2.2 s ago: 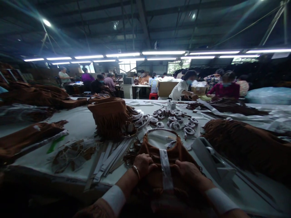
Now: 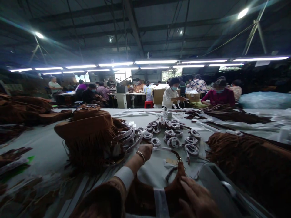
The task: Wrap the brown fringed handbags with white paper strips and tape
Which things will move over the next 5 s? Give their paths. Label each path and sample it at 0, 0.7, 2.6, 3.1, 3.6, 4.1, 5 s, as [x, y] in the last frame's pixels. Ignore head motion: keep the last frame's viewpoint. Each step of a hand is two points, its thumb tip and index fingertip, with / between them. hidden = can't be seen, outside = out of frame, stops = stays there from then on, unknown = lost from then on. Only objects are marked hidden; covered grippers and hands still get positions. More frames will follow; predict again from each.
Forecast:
brown fringed handbag with ring handle: [158, 197] [160, 198] [160, 200] [161, 217] outside outside outside
coiled brown strap wrapped in white paper: hidden hidden [158, 147] [158, 179] [158, 176] [155, 169] [157, 174]
left hand: [152, 150]/[152, 150] [143, 157]/[144, 155] [150, 165]/[151, 163] [154, 160]/[152, 160] [158, 165]/[151, 166] [156, 173]/[152, 165] unknown
right hand: [179, 188]/[175, 169] [171, 153]/[169, 155] [158, 152]/[159, 149] [165, 183]/[161, 178] [161, 173]/[161, 172] [159, 167]/[159, 168] [161, 167]/[156, 160]

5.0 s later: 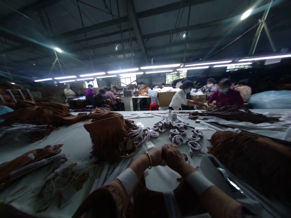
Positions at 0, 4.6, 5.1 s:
right hand: [166, 154]/[163, 149] [195, 166]/[194, 161] [183, 157]/[180, 160]

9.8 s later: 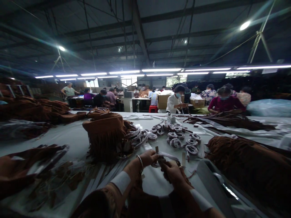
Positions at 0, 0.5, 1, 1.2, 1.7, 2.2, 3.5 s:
coiled brown strap wrapped in white paper: [158, 162] [159, 163] [161, 165] stops
right hand: [160, 161]/[162, 166] [163, 157]/[162, 162] [161, 156]/[162, 160] [161, 155]/[163, 159] [160, 158]/[165, 159] [175, 188]/[174, 191] [164, 161]/[166, 165]

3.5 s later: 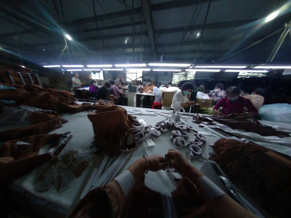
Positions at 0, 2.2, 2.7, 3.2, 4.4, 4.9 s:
brown fringed handbag with ring handle: [166, 203] [174, 212] [167, 207] stops
right hand: [168, 159]/[170, 163] outside [165, 162]/[167, 169] [164, 159]/[167, 168] [163, 159]/[165, 162] [166, 156]/[168, 165]

